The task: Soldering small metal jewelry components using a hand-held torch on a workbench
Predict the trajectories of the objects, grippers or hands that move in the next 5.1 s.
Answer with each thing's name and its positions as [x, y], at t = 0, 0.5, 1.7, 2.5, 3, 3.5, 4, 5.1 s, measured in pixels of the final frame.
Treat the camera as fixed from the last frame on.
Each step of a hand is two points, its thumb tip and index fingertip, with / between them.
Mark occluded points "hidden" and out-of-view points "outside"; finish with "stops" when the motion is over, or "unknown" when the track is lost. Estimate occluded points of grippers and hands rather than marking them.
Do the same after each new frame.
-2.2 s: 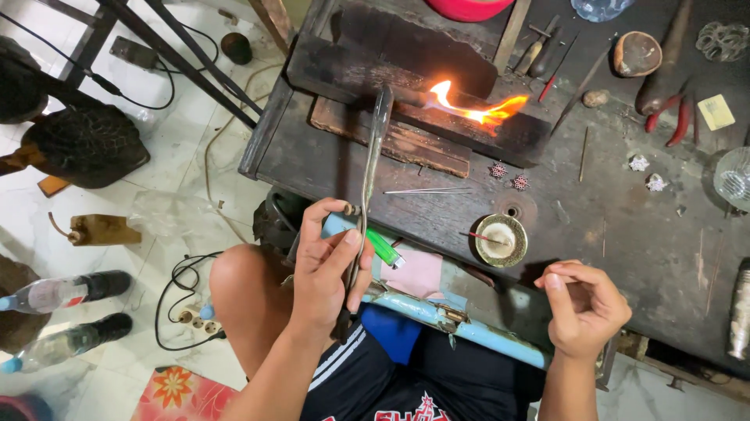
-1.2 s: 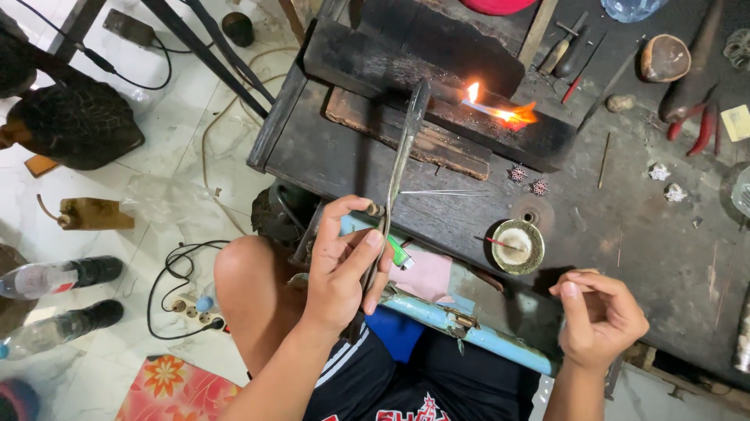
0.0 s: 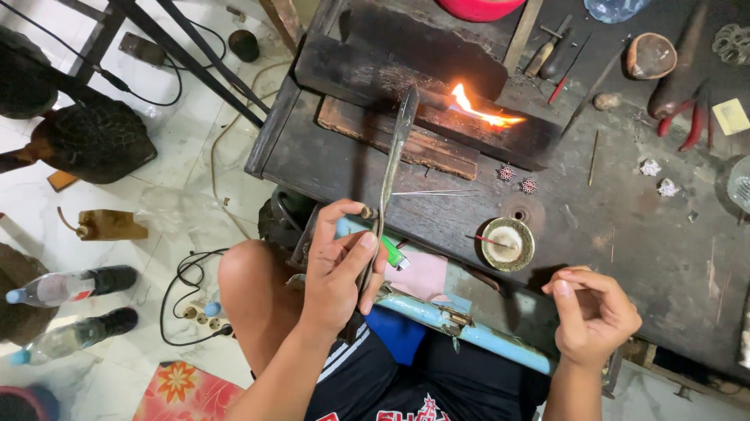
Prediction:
metal hand-held gas torch: [387, 191] [539, 278] [540, 245] [537, 240] [531, 237] stops
left hand: [370, 238]/[366, 216] [489, 332]/[524, 308] [498, 309]/[535, 284] [494, 300]/[532, 278] [488, 299]/[524, 275] stops

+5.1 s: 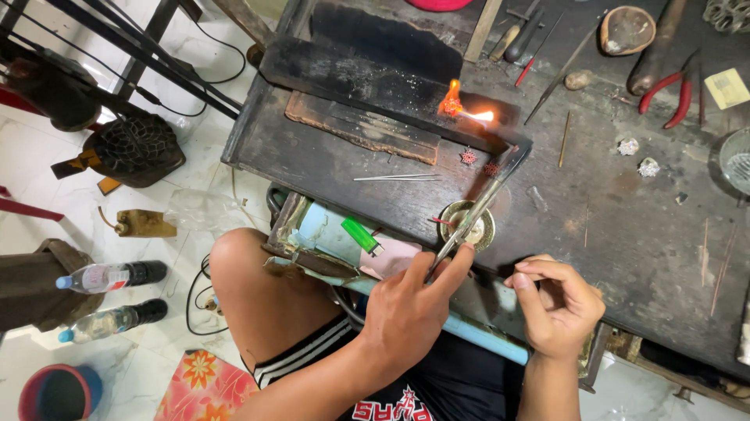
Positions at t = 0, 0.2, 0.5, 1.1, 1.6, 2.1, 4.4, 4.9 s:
light blue workbench drawer: [424, 275] [424, 275] [424, 275] [424, 275] [424, 275] [424, 275] [474, 304] [456, 308]
left hand: [434, 274]/[468, 249] [431, 274]/[468, 248] [439, 271]/[467, 245] [431, 282]/[465, 245] [433, 277]/[462, 241] [425, 277]/[457, 239] unknown
right hand: [519, 272]/[522, 272] [517, 272]/[520, 273] [516, 272]/[519, 271] [516, 270]/[519, 271] [516, 271]/[520, 271] [516, 271]/[520, 270] [452, 338]/[459, 315] [432, 350]/[442, 363]

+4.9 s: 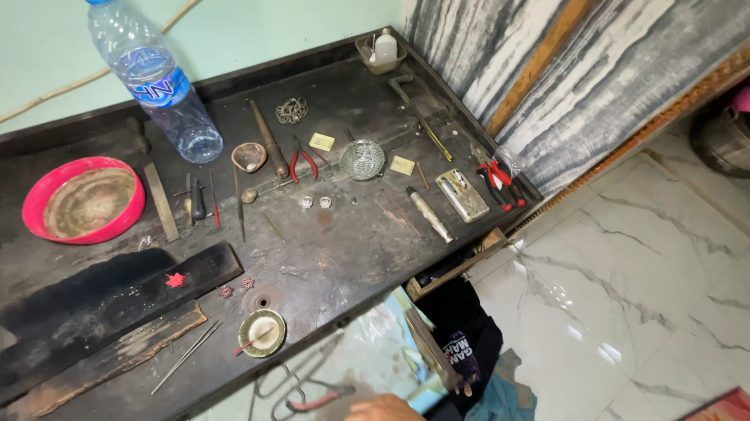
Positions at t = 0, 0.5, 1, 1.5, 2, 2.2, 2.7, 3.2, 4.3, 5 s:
thin metal tweezers: [186, 357] [186, 357] [188, 348] [146, 300] [149, 302] [149, 298] [152, 297] [190, 319] [208, 356] [220, 364]
small flower-shaped metal jewelry piece: [175, 281] [175, 281] [175, 281] [175, 281] [174, 280] [173, 279] [175, 280] [219, 294] [193, 358] [207, 371]
light blue workbench drawer: [328, 380] [313, 401] outside outside stops
right hand: outside outside outside outside/[329, 407] [326, 374]/[342, 375] stops

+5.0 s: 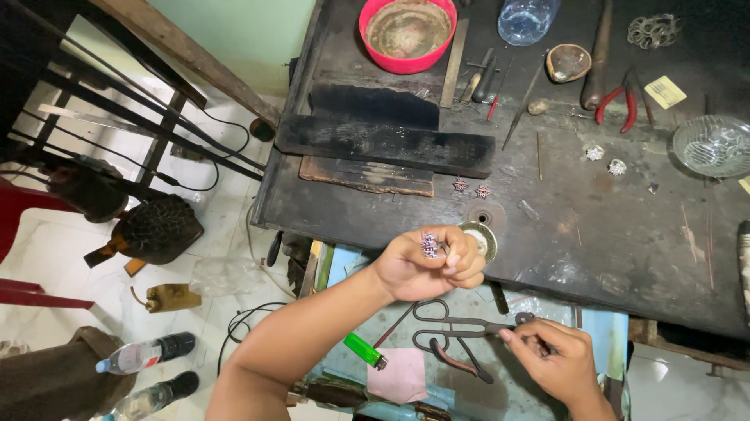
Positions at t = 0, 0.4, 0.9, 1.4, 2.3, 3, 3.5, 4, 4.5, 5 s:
thin metal tweezers: [445, 249] [446, 256] [440, 225] [449, 259] [460, 285] [459, 255] [479, 145] [455, 129] [457, 133] [490, 141]
small flower-shaped metal jewelry piece: [430, 244] [432, 254] [428, 200] [436, 244] [448, 274] [446, 241] [446, 148] [437, 147] stops
left hand: [442, 263]/[451, 266] [444, 269]/[451, 273] [440, 242]/[444, 242] [442, 271]/[450, 279] [448, 295]/[468, 289] [451, 275]/[456, 283] [477, 340]/[513, 343] [484, 369]/[511, 373] [483, 365]/[508, 368] [479, 391]/[497, 376]
right hand: [504, 333]/[519, 345] [504, 333]/[518, 345] [502, 332]/[515, 343] [501, 340]/[506, 335] [469, 287]/[461, 282] [460, 265]/[456, 264] [490, 144]/[488, 152] [469, 116]/[460, 128] [472, 122]/[463, 132] [512, 138]/[508, 137]

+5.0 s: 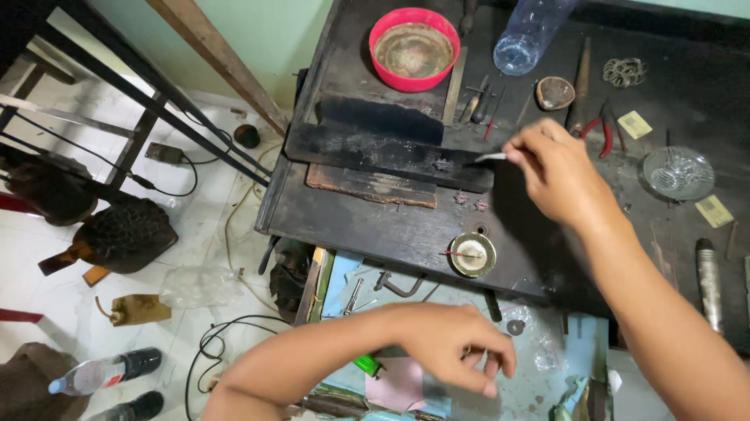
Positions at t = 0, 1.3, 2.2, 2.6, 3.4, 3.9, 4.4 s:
metal hand-held gas torch: hidden hidden [418, 275] [485, 279] [472, 291] [467, 280] [399, 250]
thin metal tweezers: [495, 157] [557, 256] stops
green lighter: [368, 366] [368, 366] [383, 284] [388, 286] [459, 231] [419, 274] [391, 283]
left hand: [489, 391]/[504, 377] [278, 142]/[285, 141] [364, 295]/[382, 283] [392, 296]/[389, 288] [463, 200]/[470, 245] [443, 268]/[424, 287] [390, 301]/[379, 265]
right hand: [516, 155]/[511, 154] [493, 365]/[510, 381] [430, 336]/[407, 327] [475, 348]/[497, 304] [451, 361]/[484, 311] [441, 348]/[475, 296] [383, 373]/[415, 301]

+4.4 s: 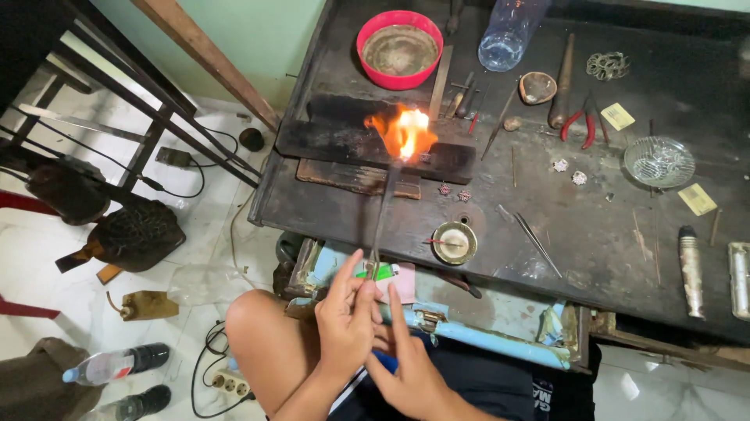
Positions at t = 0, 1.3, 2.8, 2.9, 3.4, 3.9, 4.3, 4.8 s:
left hand: [369, 285]/[360, 252] [373, 283]/[361, 263] [361, 283]/[354, 264] [361, 282]/[354, 262] [364, 285]/[359, 266] [371, 287]/[368, 269] [366, 285]/[362, 265] [361, 281]/[356, 261]
right hand: [363, 355]/[395, 287] [375, 371]/[369, 352] [501, 283]/[503, 293] stops

